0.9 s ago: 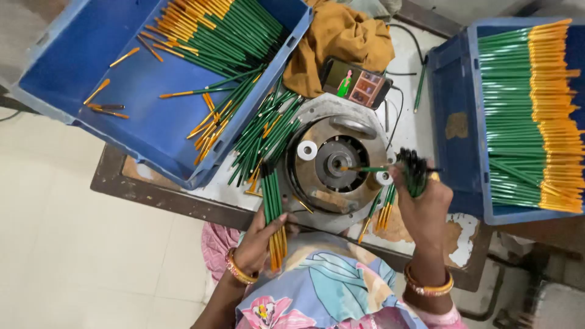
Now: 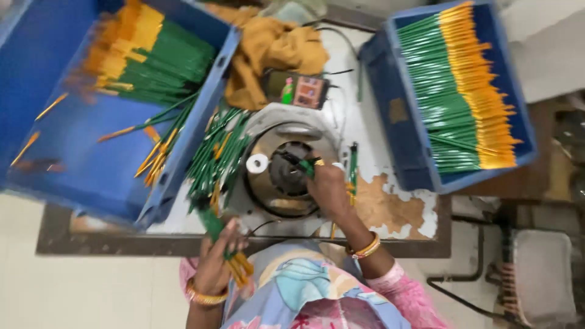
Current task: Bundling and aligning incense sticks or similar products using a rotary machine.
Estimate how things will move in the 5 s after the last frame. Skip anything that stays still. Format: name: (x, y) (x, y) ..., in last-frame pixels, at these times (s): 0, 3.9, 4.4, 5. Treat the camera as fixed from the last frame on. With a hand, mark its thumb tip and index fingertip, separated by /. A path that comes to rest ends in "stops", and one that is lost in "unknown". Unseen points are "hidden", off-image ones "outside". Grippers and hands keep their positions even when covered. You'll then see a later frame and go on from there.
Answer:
bunch of green paintbrushes: (308, 169) hidden (449, 144) (465, 142)
large bunch of green paintbrushes: hidden (51, 72) (54, 113) (127, 178)
left hand: (230, 225)/(232, 228) (61, 53)/(18, 47) outside (70, 140)/(69, 136)

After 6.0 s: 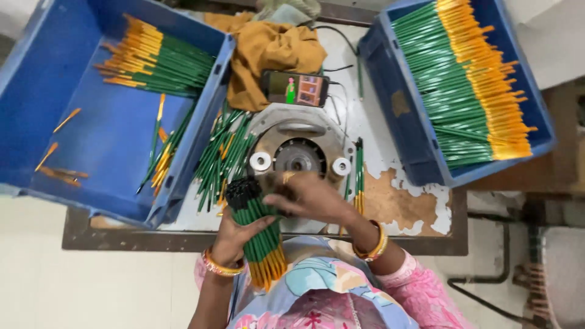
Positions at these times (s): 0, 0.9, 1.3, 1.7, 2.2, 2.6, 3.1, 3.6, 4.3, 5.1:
large bunch of green paintbrushes: (257, 233) (235, 236) (235, 239) (248, 230) (234, 238) (234, 240) (259, 234) (236, 243) (238, 242) (233, 243)
bunch of green paintbrushes: hidden (306, 164) (306, 163) (304, 189) (308, 163) (305, 163) (288, 215) (325, 167) (304, 167) (304, 168)
left hand: (266, 221)/(261, 202) (235, 214)/(234, 211) (241, 221)/(236, 213) (266, 225)/(255, 211) (236, 217)/(233, 208) (238, 221)/(234, 211) (279, 237)/(274, 207) (234, 218)/(233, 214) (242, 225)/(236, 216) (237, 220)/(232, 211)
right hand: (267, 202)/(273, 187) (304, 165)/(307, 164) (296, 166)/(293, 161) (309, 199)/(304, 192) (304, 164)/(308, 159) (301, 164)/(305, 160) (282, 226)/(289, 213) (323, 173)/(324, 166) (305, 172)/(303, 158) (307, 172)/(306, 156)

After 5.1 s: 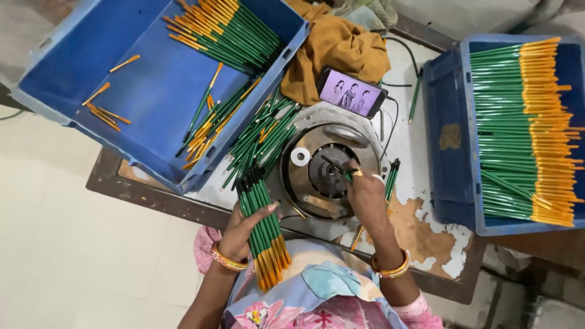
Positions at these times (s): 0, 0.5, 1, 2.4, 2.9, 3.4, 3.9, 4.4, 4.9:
large bunch of green paintbrushes: (262, 228) (265, 225) (288, 224) (289, 228) (263, 226) (263, 227) (282, 227) (257, 232) (261, 230)
bunch of green paintbrushes: (346, 173) (346, 171) (333, 210) (319, 213) (352, 170) (343, 172) (336, 210) (349, 177) (348, 175)
left hand: (272, 207)/(268, 197) (274, 212)/(272, 198) (307, 230)/(300, 204) (306, 230)/(302, 205) (270, 210)/(267, 198) (271, 213)/(267, 203) (298, 233)/(296, 207) (267, 212)/(264, 203) (272, 218)/(270, 210)
right hand: (349, 177)/(352, 162) (344, 177)/(347, 163) (323, 218)/(329, 203) (311, 223)/(322, 211) (356, 177)/(355, 165) (342, 179)/(347, 166) (328, 218)/(331, 211) (353, 184)/(354, 164) (347, 185)/(353, 167)

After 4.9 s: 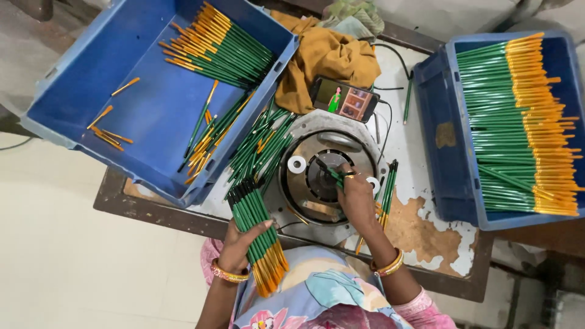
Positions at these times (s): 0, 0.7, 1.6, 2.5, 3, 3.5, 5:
large bunch of green paintbrushes: (257, 237) (254, 226) (259, 235) (251, 223) (258, 231) (263, 236) (270, 230)
bunch of green paintbrushes: (338, 177) (401, 180) (345, 181) (421, 189) (341, 179) (339, 201) (314, 220)
left hand: (266, 224)/(264, 217) (264, 214)/(261, 203) (271, 228)/(269, 216) (259, 207)/(254, 199) (267, 217)/(264, 212) (283, 236)/(274, 226) (289, 239)/(286, 224)
right hand: (339, 187)/(343, 169) (378, 174)/(387, 170) (337, 184)/(342, 170) (394, 174)/(397, 172) (342, 190)/(341, 171) (322, 203)/(324, 188) (303, 230)/(307, 203)

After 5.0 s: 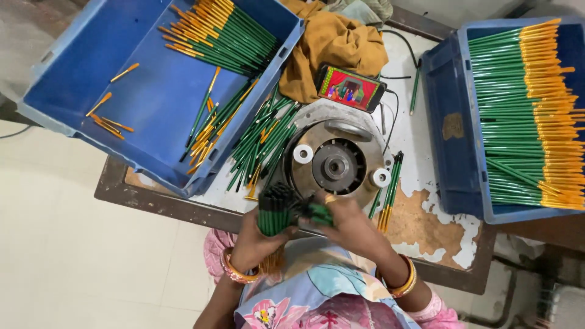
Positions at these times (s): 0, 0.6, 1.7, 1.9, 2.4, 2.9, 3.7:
large bunch of green paintbrushes: (273, 222) (261, 216) (262, 218) (261, 218) (262, 220) (275, 226) (268, 214)
bunch of green paintbrushes: (319, 213) (348, 170) (394, 176) (411, 184) (342, 169) (331, 204) (347, 167)
left hand: (293, 232)/(290, 216) (275, 207)/(269, 201) (277, 212)/(274, 209) (274, 210)/(273, 204) (274, 212)/(273, 209) (292, 232)/(288, 221) (280, 208)/(275, 199)
right hand: (307, 223)/(312, 195) (354, 177)/(357, 157) (367, 177)/(375, 179) (387, 174)/(395, 171) (343, 179)/(349, 161) (326, 204)/(331, 188) (348, 177)/(348, 159)

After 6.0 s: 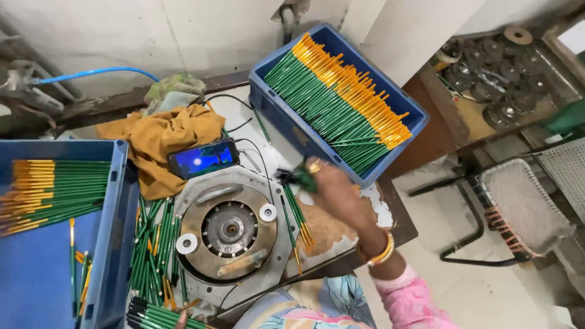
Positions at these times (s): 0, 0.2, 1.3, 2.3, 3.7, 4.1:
bunch of green paintbrushes: (303, 178) (353, 127) (349, 140) (328, 152) hidden hidden
right hand: (305, 190)/(301, 167) (346, 123)/(340, 111) (327, 140)/(309, 132) (284, 154)/(283, 150) (224, 231)/(229, 228) (223, 233)/(220, 231)

